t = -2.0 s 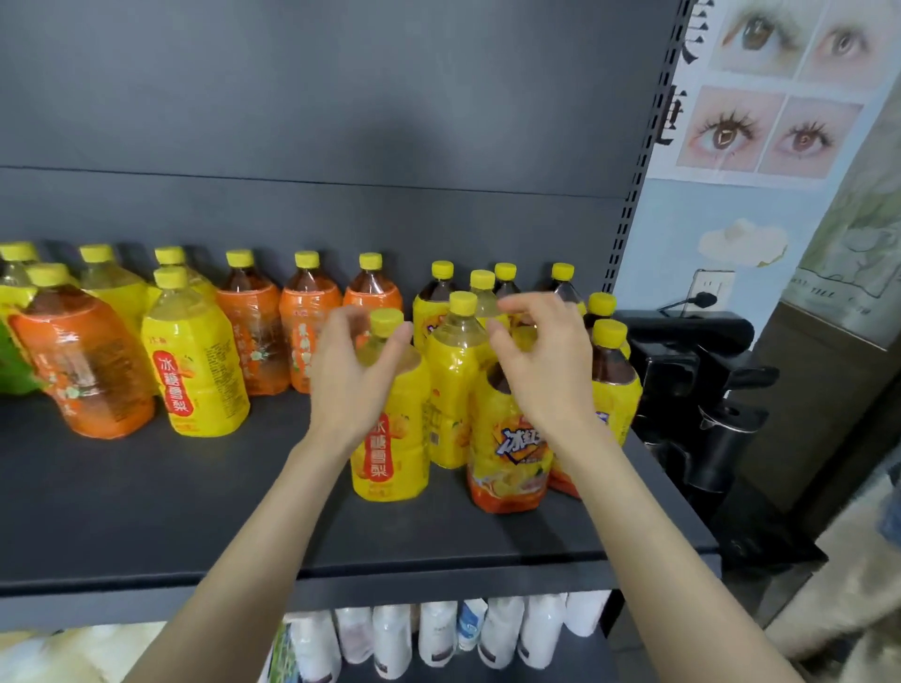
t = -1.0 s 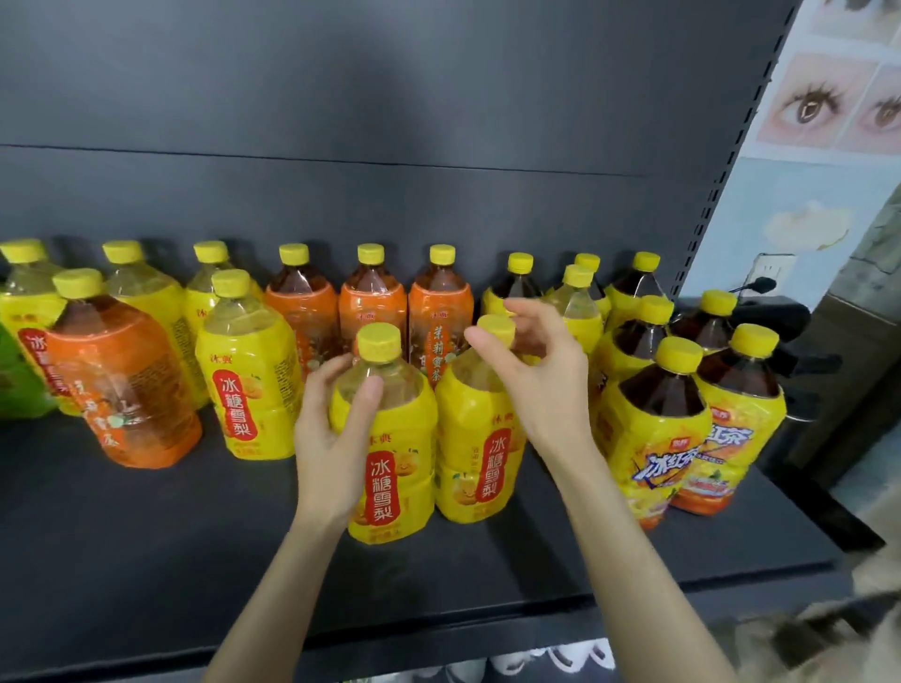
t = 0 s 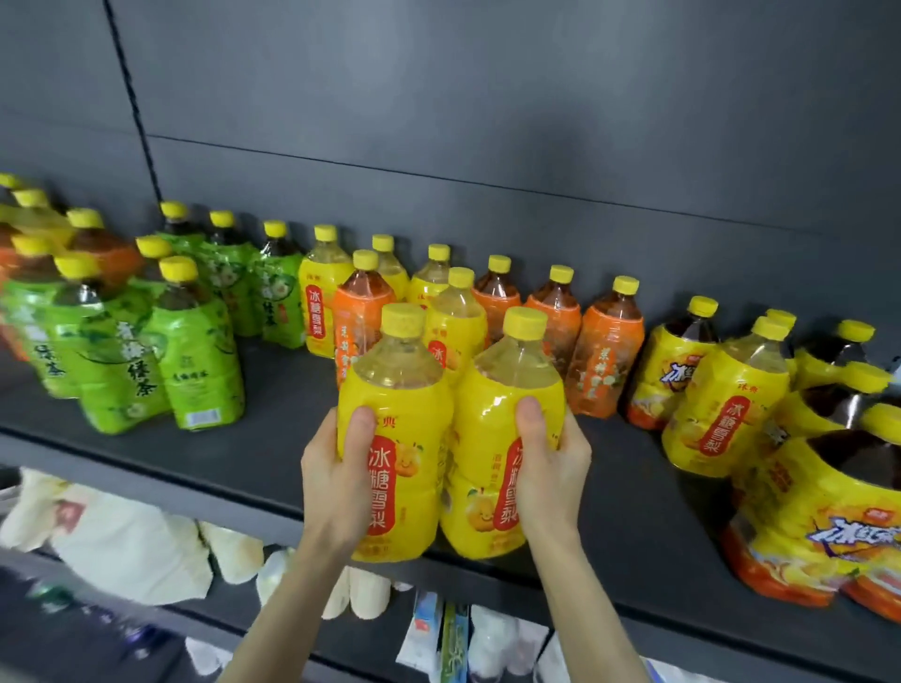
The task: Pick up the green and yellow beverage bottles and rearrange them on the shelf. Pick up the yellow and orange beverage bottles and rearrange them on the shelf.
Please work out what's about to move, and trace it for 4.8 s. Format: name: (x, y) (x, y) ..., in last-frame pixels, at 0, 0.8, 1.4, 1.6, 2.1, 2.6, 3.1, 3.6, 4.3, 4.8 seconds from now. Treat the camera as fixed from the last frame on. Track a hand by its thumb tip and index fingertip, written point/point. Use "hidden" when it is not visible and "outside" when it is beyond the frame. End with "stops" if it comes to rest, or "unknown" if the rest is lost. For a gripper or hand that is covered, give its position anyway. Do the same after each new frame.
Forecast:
yellow pear drink bottle: (396, 439) (291, 370) (300, 347) (295, 341) (286, 343) stops
yellow pear drink bottle: (504, 439) (339, 370) (341, 358) (346, 359) (358, 332) stops
yellow pear drink bottle: (728, 401) (728, 401) (728, 401) (728, 401) (728, 401) (728, 401) (728, 401) (712, 392) (596, 391) (592, 397)
yellow pear drink bottle: (456, 324) (456, 324) (456, 324) (456, 324) (456, 324) (456, 324) (456, 324) (456, 324) (450, 338) (472, 360)
left hand: (358, 411)/(384, 414) (239, 343)/(264, 345) (278, 329)/(274, 317) (273, 353)/(260, 329) (342, 404)/(348, 402) (545, 445)/(551, 444) (610, 376)/(612, 368) (607, 367)/(606, 355) (484, 354)/(417, 336) (496, 360)/(444, 335)
right hand: (522, 399)/(512, 383) (323, 343)/(365, 330) (331, 335)/(369, 324) (329, 358)/(383, 339) (432, 422)/(434, 414) (651, 475)/(644, 466) (707, 382)/(714, 370) (694, 360)/(780, 334) (584, 358)/(640, 321) (576, 378)/(611, 362)

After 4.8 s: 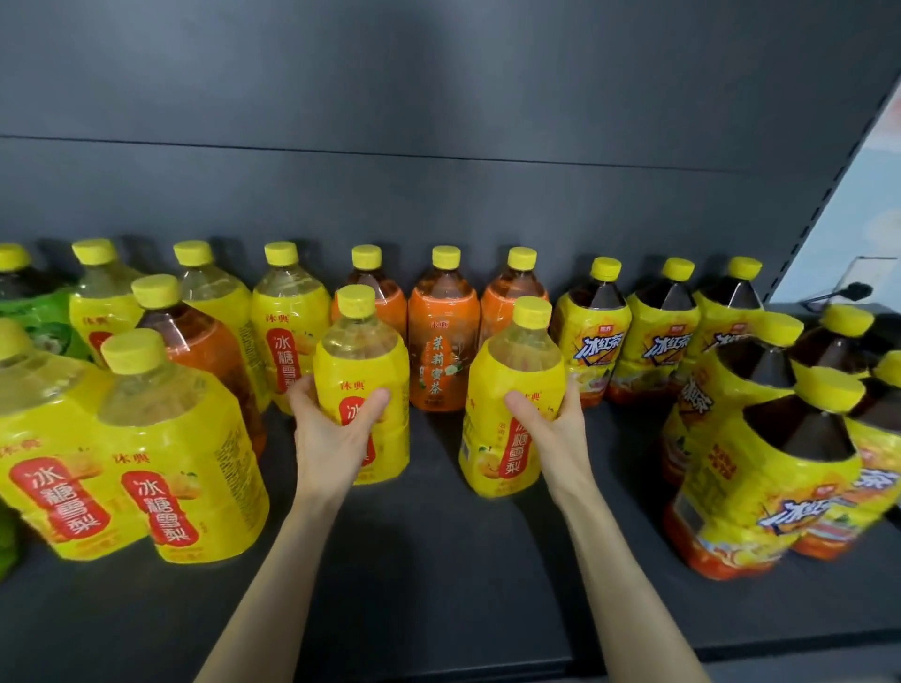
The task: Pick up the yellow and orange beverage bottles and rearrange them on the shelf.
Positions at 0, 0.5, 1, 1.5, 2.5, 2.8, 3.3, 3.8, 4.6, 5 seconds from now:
yellow pear drink bottle: (512, 401) (494, 475) (279, 604) (169, 537) (174, 515) stops
yellow pear drink bottle: (362, 387) (349, 475) (53, 656) (40, 530) (19, 522) stops
orange jasmine tea bottle: (204, 355) (204, 355) (204, 355) (204, 355) (204, 355) (204, 355) (185, 332) (70, 225) outside hidden
left hand: (389, 393)/(318, 365) (347, 478)/(322, 438) outside outside outside outside/(18, 412) outside/(18, 412) (37, 219)/(39, 151) unknown
right hand: (492, 399)/(528, 361) (478, 472)/(521, 410) outside/(285, 540) outside/(141, 486) (27, 491)/(151, 429) (45, 293)/(68, 282) (141, 295)/(175, 267) (19, 65)/(16, 17) unknown

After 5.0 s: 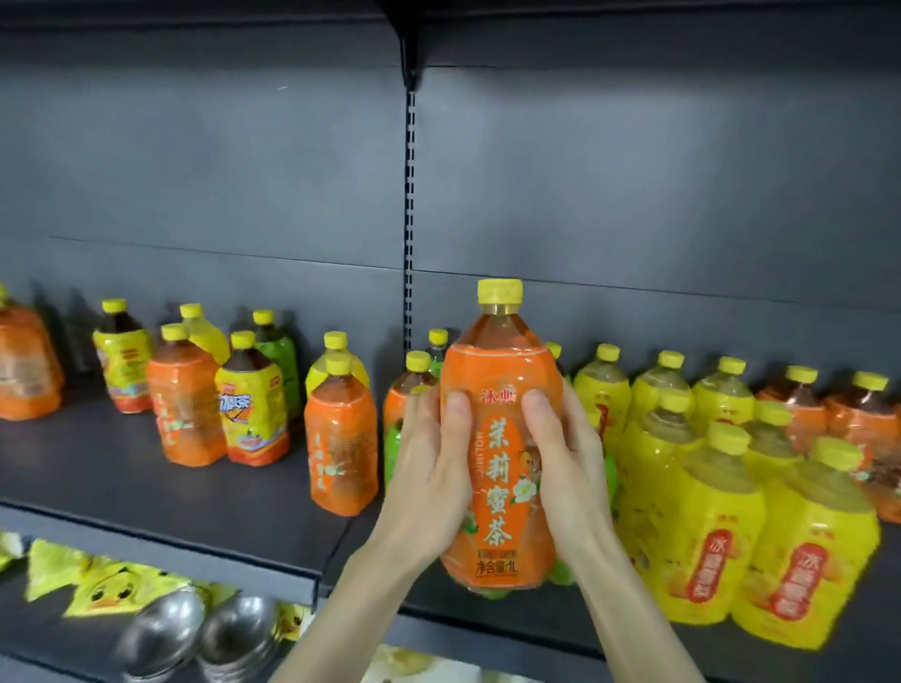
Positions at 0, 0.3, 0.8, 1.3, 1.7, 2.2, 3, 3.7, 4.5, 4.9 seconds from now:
orange jasmine tea bottle: (498, 444) (398, 476) (393, 506) (385, 524) (442, 621) outside outside (879, 505) (843, 477) (843, 477)
orange jasmine tea bottle: (341, 439) (341, 439) (333, 434) (301, 473) (297, 552) outside outside (864, 488) (860, 478) (860, 478)
left hand: (451, 394)/(477, 390) (286, 414)/(308, 402) (331, 415)/(322, 389) (292, 481)/(288, 455) (267, 545)/(293, 517) outside outside outside/(815, 467) (893, 531)/(833, 495) outside
right hand: (525, 400)/(519, 360) (386, 432)/(400, 408) (361, 464)/(396, 442) (341, 484)/(379, 464) (390, 585)/(428, 556) outside outside outside outside outside

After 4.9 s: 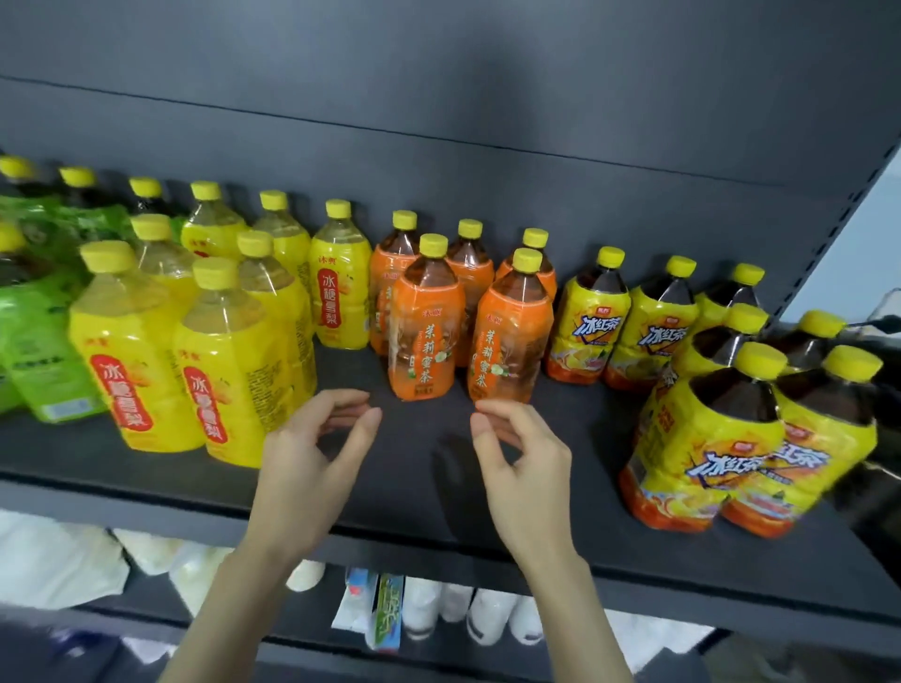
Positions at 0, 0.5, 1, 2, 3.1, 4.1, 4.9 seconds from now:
left hand: (376, 413)/(374, 397) (71, 538)/(83, 511) outside outside outside outside outside
right hand: (477, 418)/(471, 406) (226, 501)/(213, 490) outside outside outside outside outside

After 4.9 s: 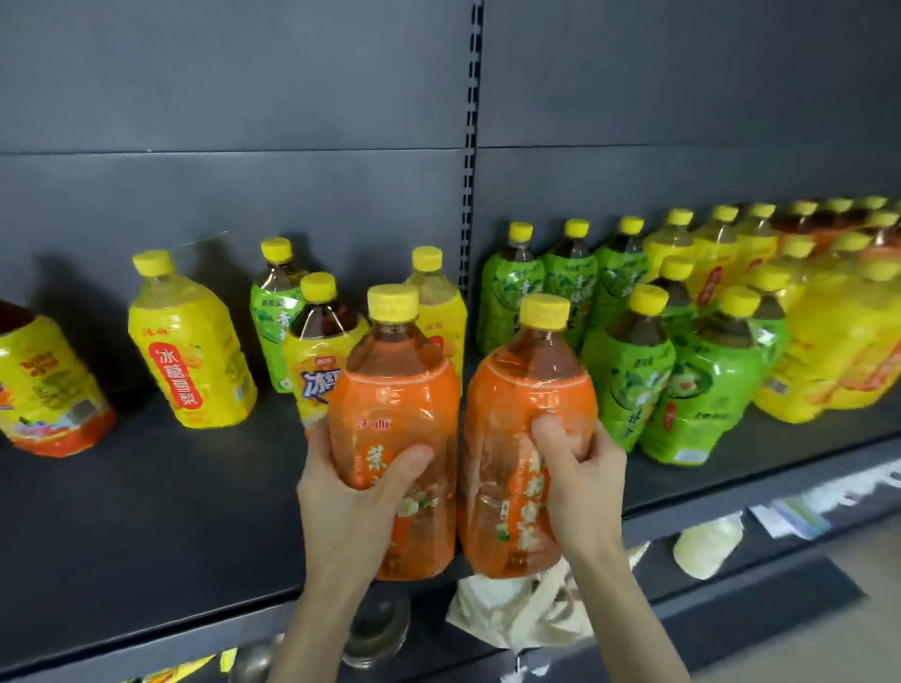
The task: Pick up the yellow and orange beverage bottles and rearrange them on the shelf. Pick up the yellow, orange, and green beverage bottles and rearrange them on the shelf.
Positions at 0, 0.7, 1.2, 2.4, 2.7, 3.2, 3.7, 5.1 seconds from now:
orange jasmine tea bottle: (524, 444) outside outside outside outside outside stops
orange jasmine tea bottle: (394, 439) outside outside outside outside outside stops
left hand: (420, 457)/(370, 409) outside outside outside/(888, 290) outside/(864, 288) outside outside (364, 395)/(322, 377)
right hand: (530, 432)/(531, 420) outside outside outside outside outside outside (438, 372)/(436, 356)

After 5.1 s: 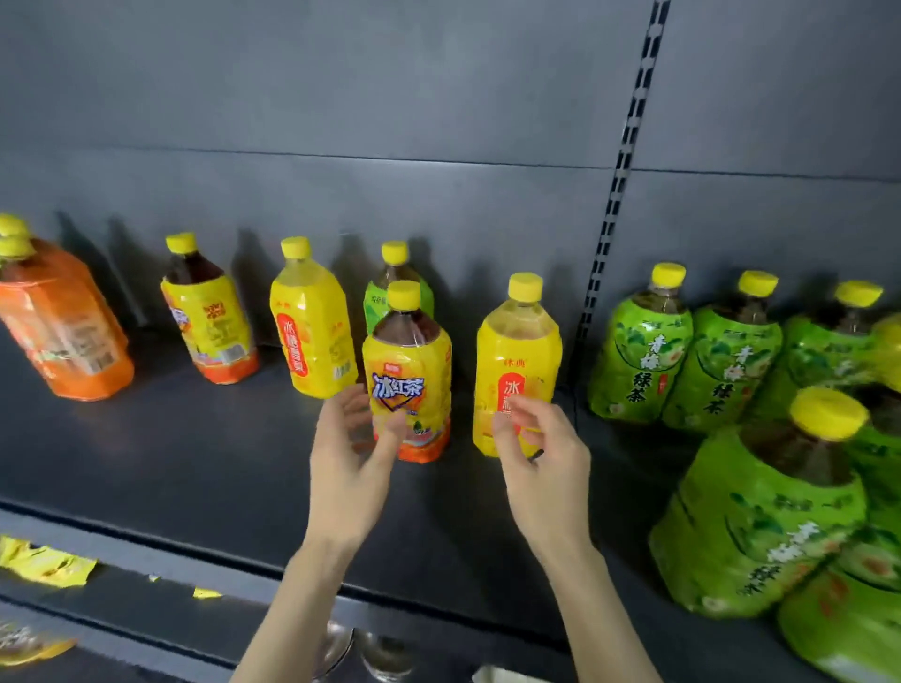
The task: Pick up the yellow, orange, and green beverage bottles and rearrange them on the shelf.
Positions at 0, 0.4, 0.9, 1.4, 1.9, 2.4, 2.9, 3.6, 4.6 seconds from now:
iced black tea bottle with yellow label: (407, 375) (398, 370) (381, 355) (334, 328) (334, 328) (334, 328) (334, 328) hidden hidden
yellow pear drink bottle: (517, 369) (510, 366) (487, 389) (413, 419) (343, 398) (343, 400) (333, 481) hidden outside
yellow pear drink bottle: (313, 321) (313, 321) (313, 321) (313, 321) (295, 317) (227, 361) (201, 418) outside outside
left hand: (404, 415)/(376, 384) (400, 374)/(393, 337) (401, 367)/(396, 328) (282, 379)/(281, 363) (294, 329)/(303, 312) (226, 387)/(250, 356) (170, 430)/(257, 405) outside outside
right hand: (496, 415)/(503, 397) (479, 373)/(559, 359) (451, 396)/(523, 382) (356, 422)/(454, 418) (288, 398)/(377, 390) (283, 404)/(363, 388) (277, 469)/(364, 460) unknown

